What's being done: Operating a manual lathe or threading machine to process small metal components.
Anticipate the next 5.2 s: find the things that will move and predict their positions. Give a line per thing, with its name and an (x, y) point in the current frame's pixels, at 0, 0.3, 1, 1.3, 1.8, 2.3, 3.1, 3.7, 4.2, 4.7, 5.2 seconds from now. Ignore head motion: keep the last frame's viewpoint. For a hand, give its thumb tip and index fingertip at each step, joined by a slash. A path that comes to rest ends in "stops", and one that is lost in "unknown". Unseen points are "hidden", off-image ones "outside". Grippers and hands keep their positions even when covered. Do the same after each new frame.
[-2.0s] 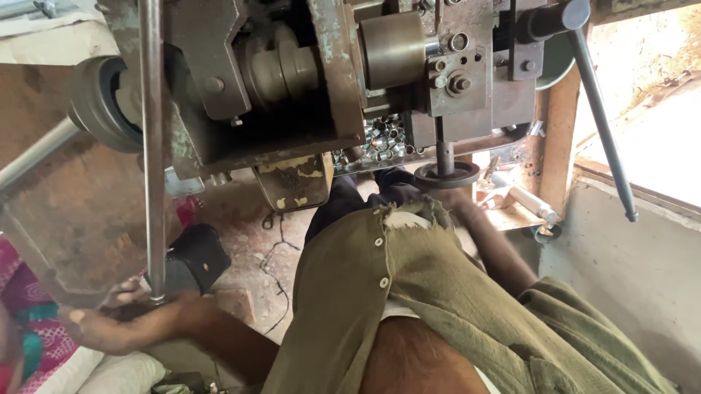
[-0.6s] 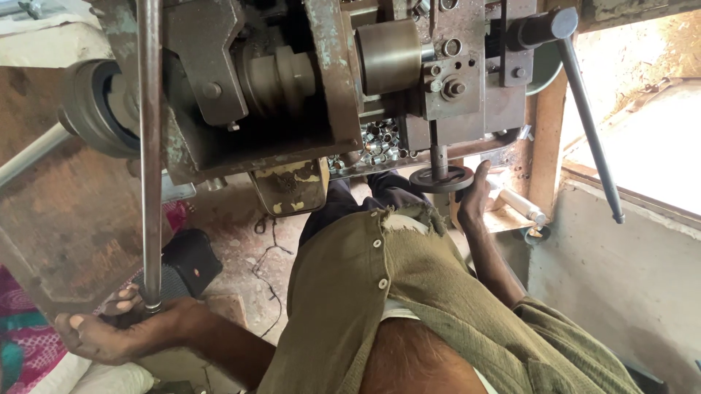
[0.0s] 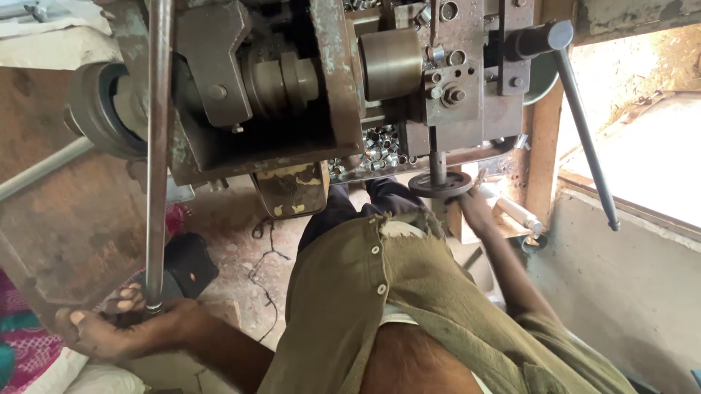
long shiny steel lever: (157, 153) (164, 149) (182, 147) (182, 141) (179, 142) (160, 149) (159, 150) (161, 143) (161, 143) (167, 146) (156, 145)
left hand: (141, 273)/(82, 315) (141, 284)/(97, 316) (168, 285)/(126, 303) (172, 282)/(134, 301) (164, 287)/(125, 308) (128, 285)/(81, 326) (124, 290)/(77, 318) (123, 306)/(76, 312) (139, 281)/(85, 311) (138, 292)/(97, 316) (137, 277)/(74, 317)
right hand: (454, 186)/(443, 194) (427, 196)/(421, 196) (425, 192)/(420, 188) (421, 190)/(415, 186) (420, 195)/(418, 188) (440, 211)/(434, 196) (499, 179)/(468, 192) (496, 175)/(464, 194) (415, 197)/(416, 196) (424, 198)/(422, 192) (441, 203)/(439, 198)

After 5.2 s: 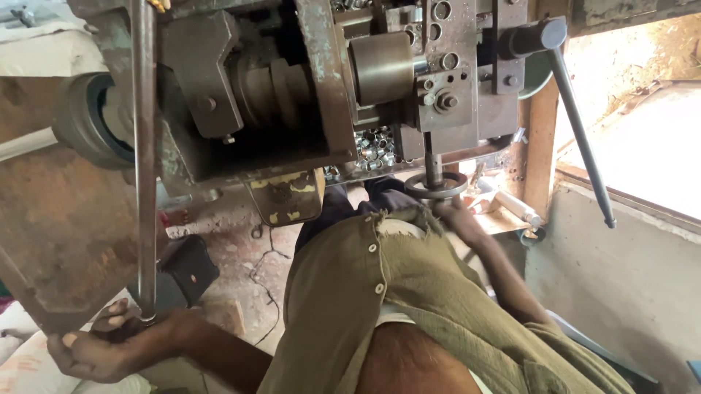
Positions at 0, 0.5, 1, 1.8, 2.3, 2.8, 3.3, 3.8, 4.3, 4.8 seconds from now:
left hand: (131, 291)/(69, 334) (123, 302)/(78, 328) (116, 314)/(76, 331) (109, 325)/(75, 322) (140, 302)/(98, 334) (105, 321)/(68, 332) (97, 333)/(70, 323) (118, 318)/(72, 327) (118, 310)/(78, 325) (148, 303)/(86, 337)
right hand: (436, 203)/(433, 198) (459, 185)/(440, 187) (488, 170)/(454, 180) (445, 193)/(436, 198) (425, 191)/(412, 187) (432, 196)/(427, 186) (496, 170)/(459, 177) (484, 173)/(452, 184) (452, 203)/(445, 204) (420, 195)/(409, 189)

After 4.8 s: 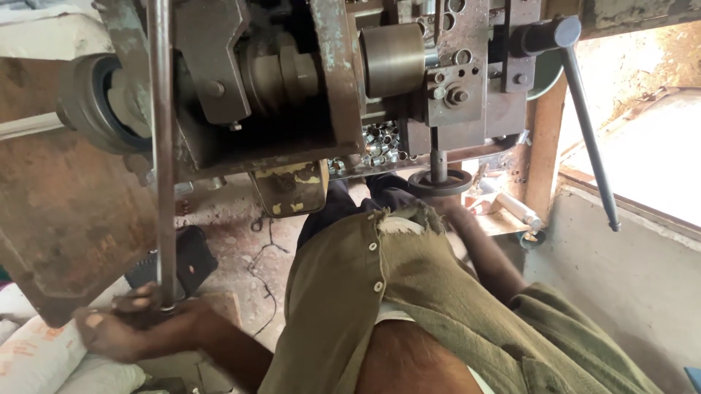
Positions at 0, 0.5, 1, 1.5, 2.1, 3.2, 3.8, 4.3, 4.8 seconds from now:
left hand: (154, 289)/(91, 320) (120, 283)/(68, 315) (117, 288)/(72, 312) (118, 295)/(76, 307) (134, 287)/(91, 305) (127, 283)/(72, 316) (87, 316)/(86, 302) (126, 287)/(76, 308) (112, 289)/(80, 302)
right hand: (423, 195)/(411, 189) (430, 198)/(427, 189) (494, 169)/(459, 175) (469, 179)/(449, 185) (419, 218)/(418, 193) (452, 200)/(447, 196) (491, 172)/(458, 175) (495, 172)/(459, 177) (445, 191)/(439, 194)

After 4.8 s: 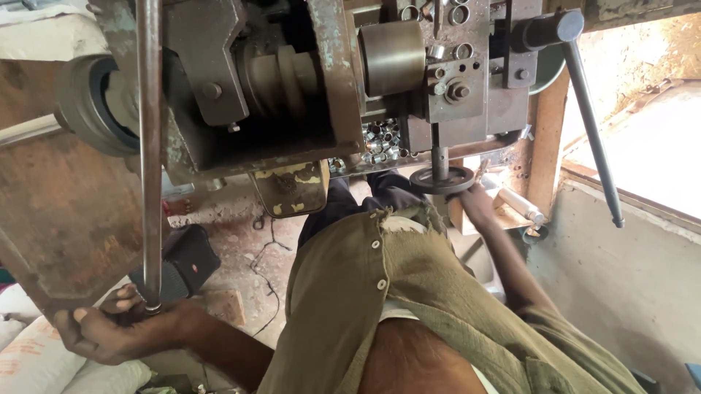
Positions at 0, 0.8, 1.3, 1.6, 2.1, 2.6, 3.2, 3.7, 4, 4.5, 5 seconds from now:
left hand: (114, 292)/(82, 307) (132, 272)/(66, 311) (120, 287)/(76, 315) (113, 295)/(78, 308) (121, 292)/(81, 303) (108, 304)/(83, 303) (116, 285)/(64, 310) (118, 287)/(75, 307) (110, 290)/(72, 306) (81, 321)/(63, 302) (93, 315)/(71, 303)
right hand: (449, 189)/(443, 191) (442, 197)/(438, 190) (473, 176)/(451, 179) (500, 165)/(463, 171) (489, 168)/(460, 176) (453, 200)/(446, 198) (425, 201)/(419, 193) (460, 188)/(444, 191) (498, 169)/(462, 172) (497, 168)/(461, 175) (455, 186)/(442, 194)

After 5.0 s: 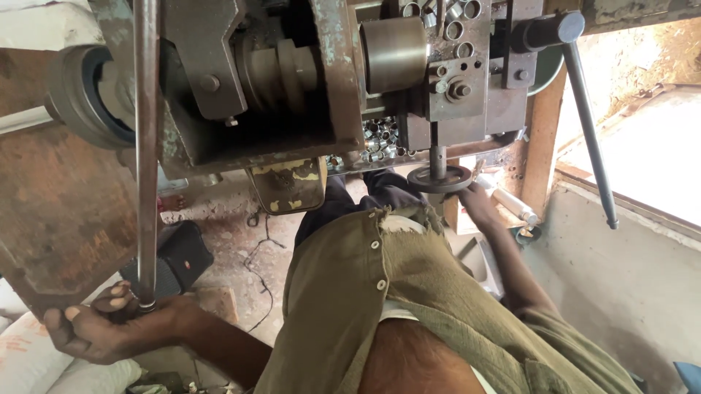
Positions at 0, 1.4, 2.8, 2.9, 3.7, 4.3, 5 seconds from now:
long shiny steel lever: (147, 149) (151, 151) (166, 148) (163, 147) (183, 152) (192, 145) (190, 139)
left hand: (92, 313)/(70, 301) (93, 312)/(68, 305) (146, 295)/(106, 302) (142, 295)/(105, 303) (168, 288)/(144, 300) (183, 288)/(158, 294) (187, 283)/(160, 287)
right hand: (455, 184)/(442, 192) (496, 167)/(462, 172) (431, 188)/(424, 177) (437, 182)/(427, 176) (425, 179)/(420, 177) (422, 182)/(420, 173) (420, 180)/(418, 171)

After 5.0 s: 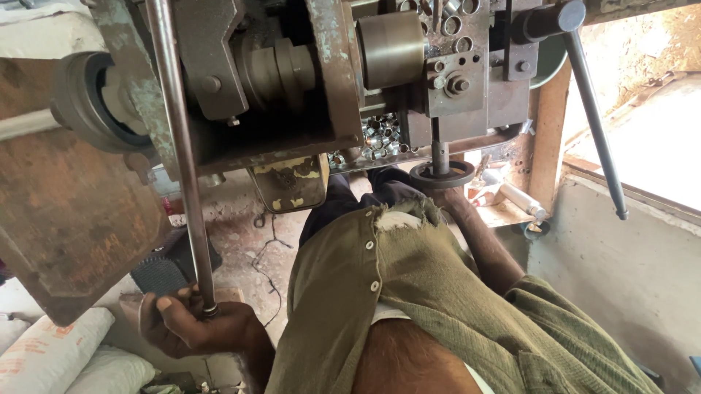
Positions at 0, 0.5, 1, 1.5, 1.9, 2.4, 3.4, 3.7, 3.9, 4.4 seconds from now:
long shiny steel lever: (185, 151) (180, 151) (171, 151) (168, 146) (174, 131) (182, 131) (183, 145) (180, 142) (176, 145) (157, 139)
round metal handwheel: (441, 174) (442, 172) (436, 171) (432, 162) (430, 157) (434, 156) (439, 157) (437, 157) (435, 162) (422, 170)
dark metal lever with round hub: (596, 120) (596, 120) (596, 120) (596, 120) (596, 120) (596, 120) (596, 120) (596, 120) (596, 120) (554, 7)
left hand: (186, 292)/(159, 298) (168, 288)/(150, 289) (145, 288)/(137, 273) (150, 258)/(141, 249) (168, 244)/(159, 233) (207, 230)/(195, 223) (201, 235)/(192, 225) (204, 229)/(183, 213) (199, 232)/(183, 210) (222, 234)/(214, 211)
right hand: (420, 183)/(417, 174) (419, 180)/(416, 176) (453, 183)/(446, 191) (432, 174)/(430, 161) (422, 163)/(416, 160) (417, 160)/(412, 155) (423, 169)/(422, 161) (442, 173)/(441, 164) (455, 185)/(460, 180) (531, 39)/outside

